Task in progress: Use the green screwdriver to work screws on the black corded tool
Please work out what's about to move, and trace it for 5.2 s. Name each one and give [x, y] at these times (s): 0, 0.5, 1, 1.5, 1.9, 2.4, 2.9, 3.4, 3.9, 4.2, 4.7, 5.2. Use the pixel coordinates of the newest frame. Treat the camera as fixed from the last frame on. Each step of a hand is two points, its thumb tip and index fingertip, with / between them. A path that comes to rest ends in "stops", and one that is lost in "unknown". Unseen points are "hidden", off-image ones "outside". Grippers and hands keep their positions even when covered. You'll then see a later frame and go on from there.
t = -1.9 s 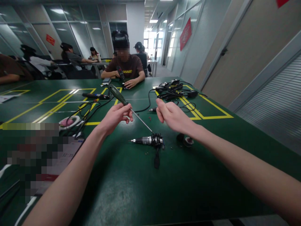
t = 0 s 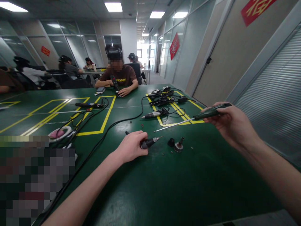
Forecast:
green-handled screwdriver: [197, 117] [191, 131] [192, 130] [190, 133] [191, 133] [190, 134] [191, 135] [191, 135] [199, 136] [195, 153] [192, 172] [189, 173]
black and silver corded tool: [145, 144] [142, 148] [143, 149] [141, 149] [141, 149] [140, 149] [140, 149] [140, 148] [141, 149] [139, 151] stops
left hand: [145, 150]/[143, 147] [142, 151]/[144, 148] [142, 153]/[146, 148] [143, 151]/[147, 145] [147, 150]/[148, 143] [148, 151]/[148, 142] [148, 151]/[149, 143] [149, 150]/[149, 141] [144, 152]/[146, 148] [141, 156]/[144, 153] [138, 156]/[142, 155] [138, 156]/[143, 153]
right hand: [214, 110]/[214, 108] [207, 122]/[210, 116] [208, 122]/[212, 117] [206, 127]/[208, 122] [209, 128]/[211, 123] [212, 132]/[210, 126] [212, 137]/[214, 133] [210, 137]/[216, 137] [217, 132]/[205, 131] [216, 158]/[202, 150] [215, 187]/[198, 172] [216, 190]/[195, 173]

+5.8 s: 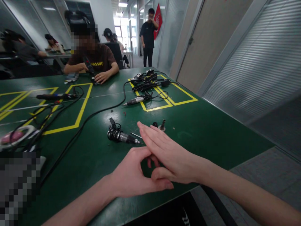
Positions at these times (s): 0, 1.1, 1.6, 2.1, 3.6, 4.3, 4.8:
green-handled screwdriver: [138, 136] [138, 136] [138, 136] [138, 136] [164, 150] [166, 149] [167, 147]
left hand: [175, 187]/[162, 169] [164, 180]/[162, 168] [159, 187]/[165, 192] [160, 192]/[167, 195] [122, 142]/[126, 136] [125, 141]/[129, 127] [163, 176]/[156, 173]
right hand: [147, 180]/[138, 129] [147, 212]/[124, 121] [122, 189]/[97, 150] unknown

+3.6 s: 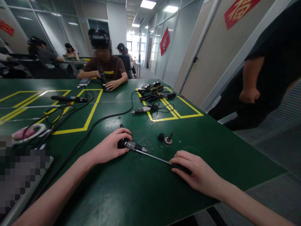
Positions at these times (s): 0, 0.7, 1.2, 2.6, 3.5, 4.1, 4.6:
green-handled screwdriver: [169, 163] [173, 162] [175, 160] [175, 160] [173, 159] [178, 164] [181, 168]
left hand: [128, 149]/[131, 144] [131, 149]/[135, 135] [172, 191]/[164, 186] [181, 197]/[179, 195] [131, 148]/[134, 145] [130, 150]/[133, 148] [129, 149]/[132, 145]
right hand: [173, 168]/[169, 167] [176, 164]/[167, 155] [141, 205]/[140, 135] [153, 188]/[134, 171] [182, 165]/[176, 161] [187, 170]/[179, 162] [195, 176]/[183, 166]

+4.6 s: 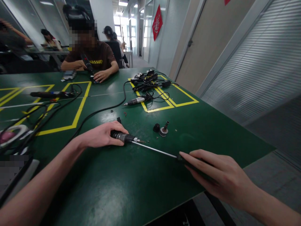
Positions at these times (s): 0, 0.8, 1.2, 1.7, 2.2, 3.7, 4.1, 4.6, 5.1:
green-handled screwdriver: [177, 158] [178, 156] [175, 157] [180, 156] [176, 154] [177, 152] [176, 151] [177, 151] [175, 148]
black and silver corded tool: [120, 136] [123, 139] [124, 139] [126, 140] stops
left hand: [123, 144]/[127, 139] [127, 146]/[129, 140] [129, 147]/[129, 140] [127, 149]/[132, 139] [131, 145]/[134, 140] [131, 147]/[130, 142] stops
right hand: [192, 164]/[180, 155] [190, 162]/[179, 154] [185, 163]/[175, 155] [186, 161]/[176, 156] [184, 160]/[175, 154] [178, 155]/[176, 159] [181, 155]/[175, 156] [176, 148]/[176, 160] [180, 152]/[173, 150]

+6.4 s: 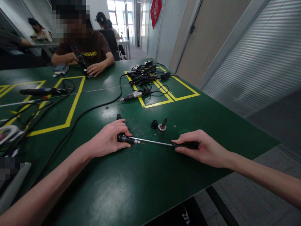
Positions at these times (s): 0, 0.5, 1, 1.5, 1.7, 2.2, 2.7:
right hand: [174, 150]/[171, 149] [175, 149]/[171, 149] [170, 150]/[174, 153] [173, 148]/[170, 149] [172, 148]/[170, 150] [166, 152]/[173, 155] [168, 152]/[165, 154]

